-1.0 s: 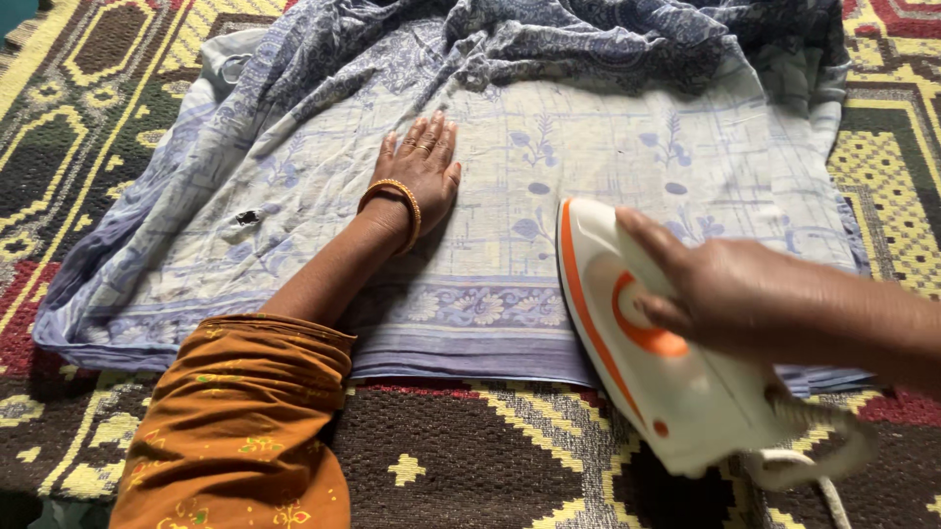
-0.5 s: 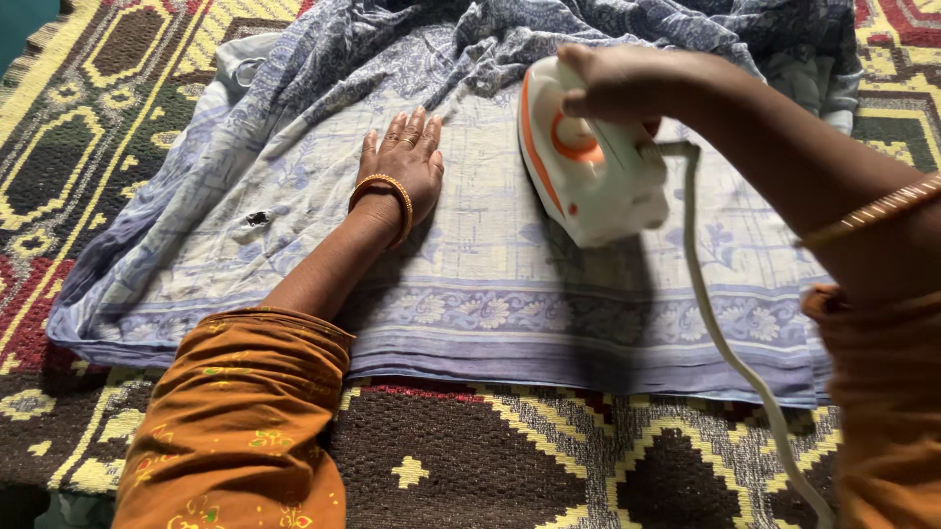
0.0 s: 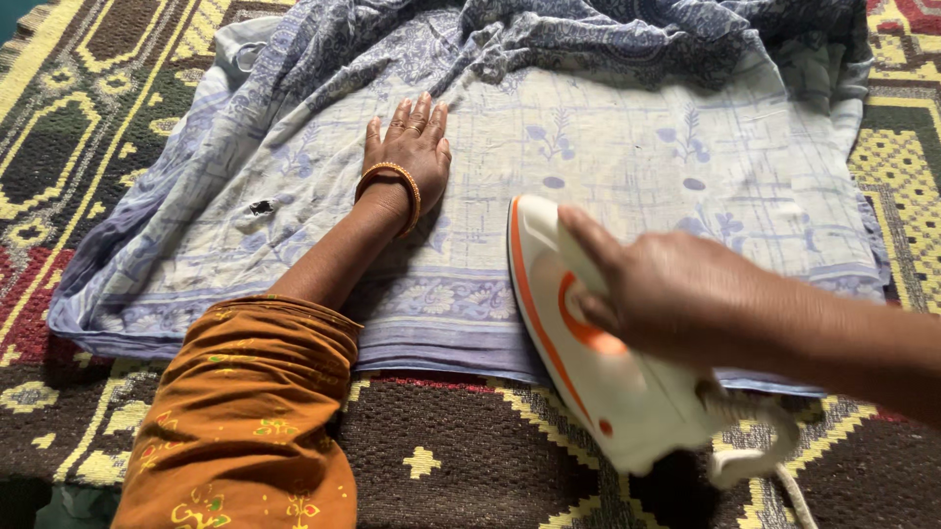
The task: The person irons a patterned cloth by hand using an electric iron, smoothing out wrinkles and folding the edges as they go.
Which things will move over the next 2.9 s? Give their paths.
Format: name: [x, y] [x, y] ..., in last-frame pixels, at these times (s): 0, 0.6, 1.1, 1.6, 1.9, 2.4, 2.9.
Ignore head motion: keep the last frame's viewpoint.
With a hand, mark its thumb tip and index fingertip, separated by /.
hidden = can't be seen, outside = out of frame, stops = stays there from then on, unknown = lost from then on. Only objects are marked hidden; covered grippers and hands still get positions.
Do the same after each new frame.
white and orange electric iron: [606, 338] [555, 137] [669, 307] [769, 369] [747, 374] [703, 391] [848, 301]
left hand: [444, 144]/[439, 103] [435, 140]/[423, 101] [431, 135]/[418, 98] [476, 185]/[465, 139] [512, 214]/[505, 162] [515, 218]/[510, 166] [673, 401]/[686, 378]
right hand: [584, 288]/[580, 205] [534, 84]/[530, 26] [672, 307]/[629, 257] [782, 394]/[709, 347] [771, 392]/[696, 353] [740, 416]/[677, 375] [841, 290]/[829, 230]

